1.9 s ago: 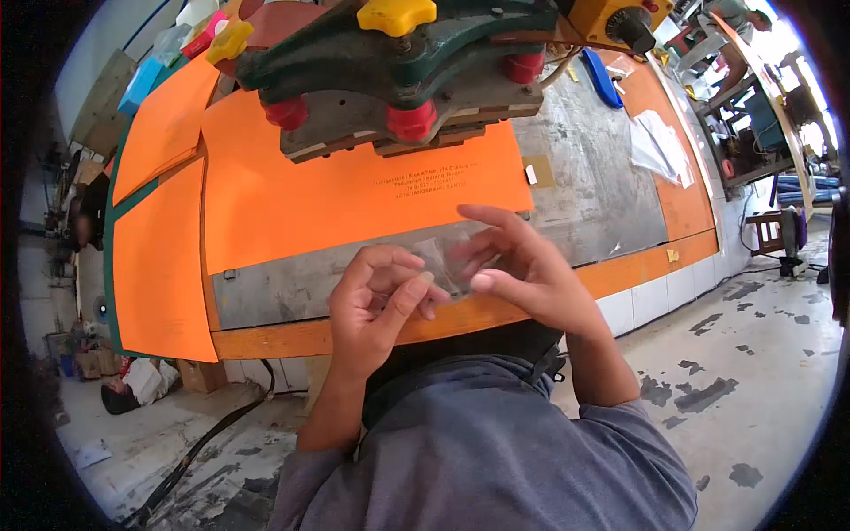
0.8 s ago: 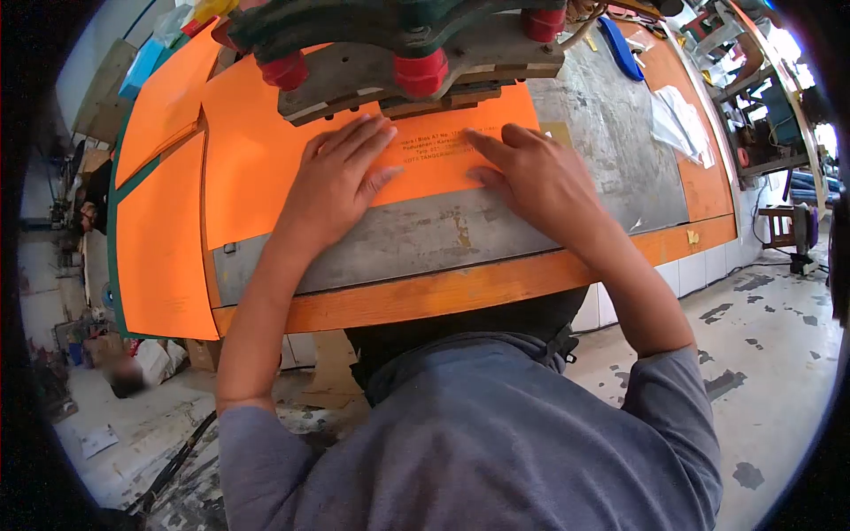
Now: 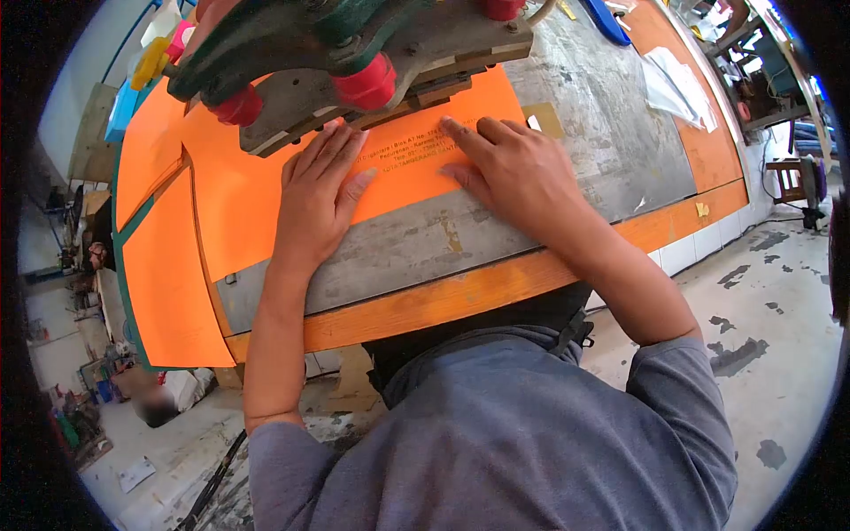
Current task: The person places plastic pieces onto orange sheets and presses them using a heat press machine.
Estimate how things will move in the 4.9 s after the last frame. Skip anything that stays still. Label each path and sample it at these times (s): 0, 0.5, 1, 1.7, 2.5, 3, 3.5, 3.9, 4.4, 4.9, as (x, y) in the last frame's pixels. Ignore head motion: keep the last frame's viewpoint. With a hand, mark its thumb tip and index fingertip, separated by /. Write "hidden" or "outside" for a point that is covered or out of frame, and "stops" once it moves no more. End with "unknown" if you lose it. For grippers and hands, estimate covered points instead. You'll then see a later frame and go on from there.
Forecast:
left hand: (367, 174)/(359, 132) (366, 171)/(359, 130) (367, 169)/(359, 132) (350, 161)/(342, 126) (358, 161)/(340, 125) (360, 163)/(341, 123) (361, 164)/(341, 125) (361, 164)/(342, 124) (350, 159)/(333, 123) (354, 168)/(335, 133)
right hand: (452, 171)/(455, 124) (451, 169)/(453, 119) (449, 170)/(458, 125) (447, 169)/(463, 136) (451, 171)/(457, 134) (451, 167)/(458, 131) (452, 169)/(457, 130) (449, 168)/(467, 140) (449, 170)/(454, 128) (448, 167)/(446, 118)

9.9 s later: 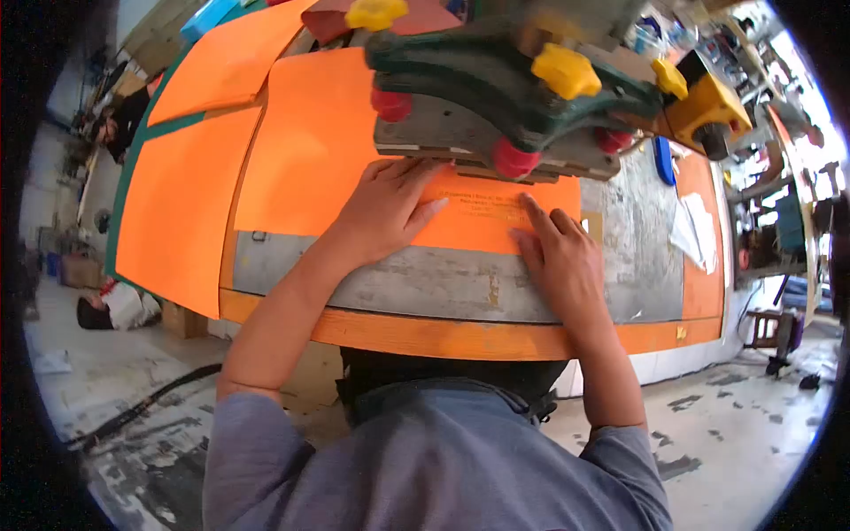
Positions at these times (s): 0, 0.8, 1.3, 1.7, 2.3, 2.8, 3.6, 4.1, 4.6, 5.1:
left hand: (440, 206)/(438, 163) (437, 208)/(436, 158) (334, 166)/(323, 140) (318, 169)/(312, 146) stops
right hand: (517, 237)/(528, 200) (524, 235)/(531, 201) (512, 306)/(534, 311) (440, 424)/(456, 412) (514, 327)/(520, 308) (523, 301)/(530, 285) (518, 299)/(527, 282) (519, 295)/(528, 277) (518, 293)/(528, 273) (518, 290)/(527, 270)

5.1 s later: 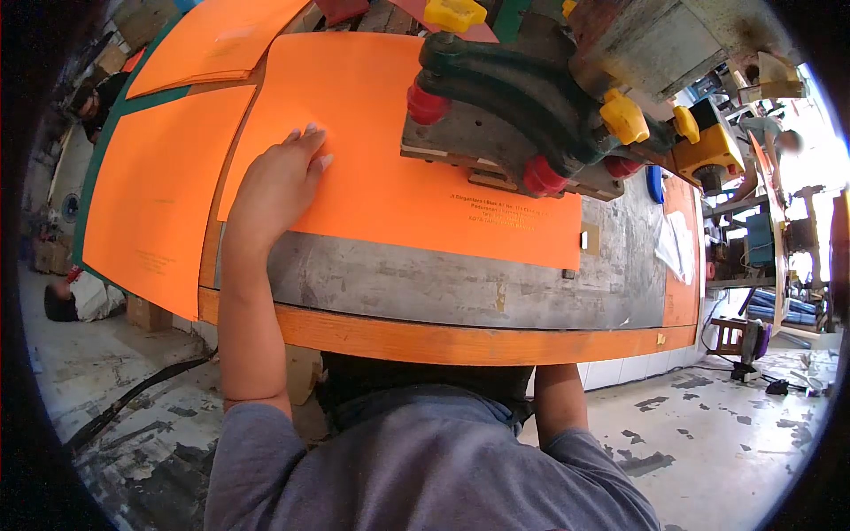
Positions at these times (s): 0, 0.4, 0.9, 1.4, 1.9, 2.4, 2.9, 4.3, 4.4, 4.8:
orange sheet with gold lettering: (402, 154) (402, 154) (402, 154) (402, 154) (402, 154) (402, 154) (422, 154) (413, 236) stops
left hand: (324, 157)/(317, 136) (322, 155)/(316, 136) (324, 158)/(318, 137) (327, 157)/(319, 132) (326, 163)/(317, 135) (327, 175)/(322, 142) (388, 249)/(433, 226) (524, 274)/(530, 251) (530, 269)/(528, 254) (501, 241)/(498, 240)
right hand: (507, 294)/(514, 274) (506, 294)/(514, 273) (506, 293)/(514, 271) (505, 292)/(513, 269) (503, 295)/(510, 271) (467, 380)/(464, 350) (550, 386)/(539, 369) (517, 326)/(521, 306) stops

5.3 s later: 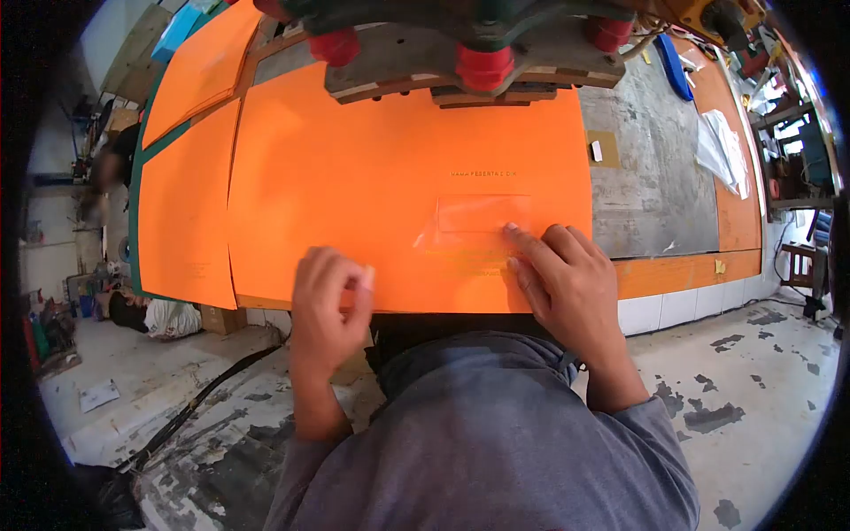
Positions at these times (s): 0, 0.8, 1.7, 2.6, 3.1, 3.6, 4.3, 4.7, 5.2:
thin clear plastic trim strip: (420, 240) (436, 263) (788, 295) hidden hidden hidden hidden hidden hidden
left hand: (361, 269)/(351, 279) (411, 223)/(410, 194) (418, 226)/(421, 197) (394, 237)/(441, 220) (402, 240)/(438, 225) (405, 251)/(434, 235) (404, 259)/(434, 253) (397, 247)/(429, 227) (417, 252)/(443, 226)
right hand: (520, 266)/(510, 231) (447, 347)/(443, 331) (801, 302)/(793, 295) (608, 427)/(588, 423) (576, 426)/(557, 418) (576, 424)/(560, 416) (574, 419)/(557, 413) (574, 423)/(557, 418) (541, 406)/(537, 398)

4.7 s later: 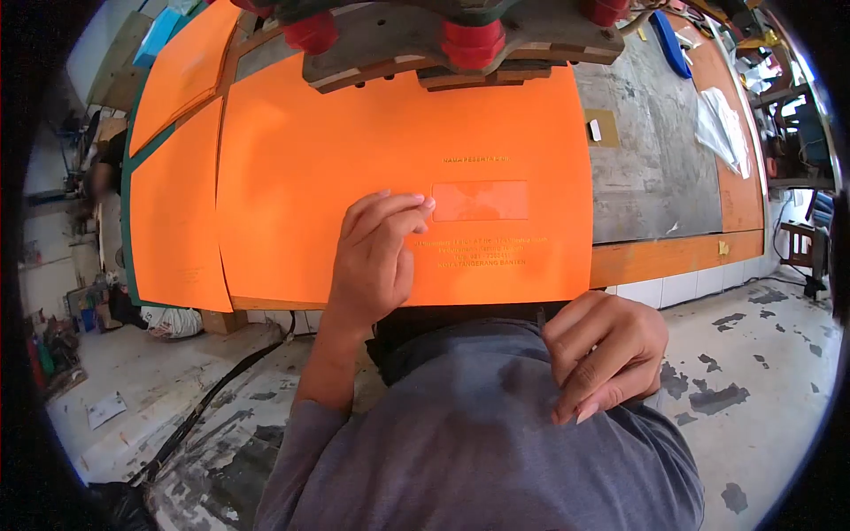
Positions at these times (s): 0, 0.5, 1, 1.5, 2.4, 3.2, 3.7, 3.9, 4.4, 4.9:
left hand: (390, 239)/(422, 217) (411, 243)/(438, 215) (447, 240)/(447, 187) (443, 238)/(441, 189) (430, 255)/(432, 240) (442, 259)/(445, 237) (489, 253)/(488, 206) (531, 258)/(524, 194) (442, 242)/(417, 193) (440, 248)/(425, 195)
right hand: (583, 420)/(565, 414) (548, 403)/(543, 393) (479, 263)/(490, 247) (540, 237)/(543, 219) (689, 257)/(666, 248) (611, 52)/(620, 60) stops

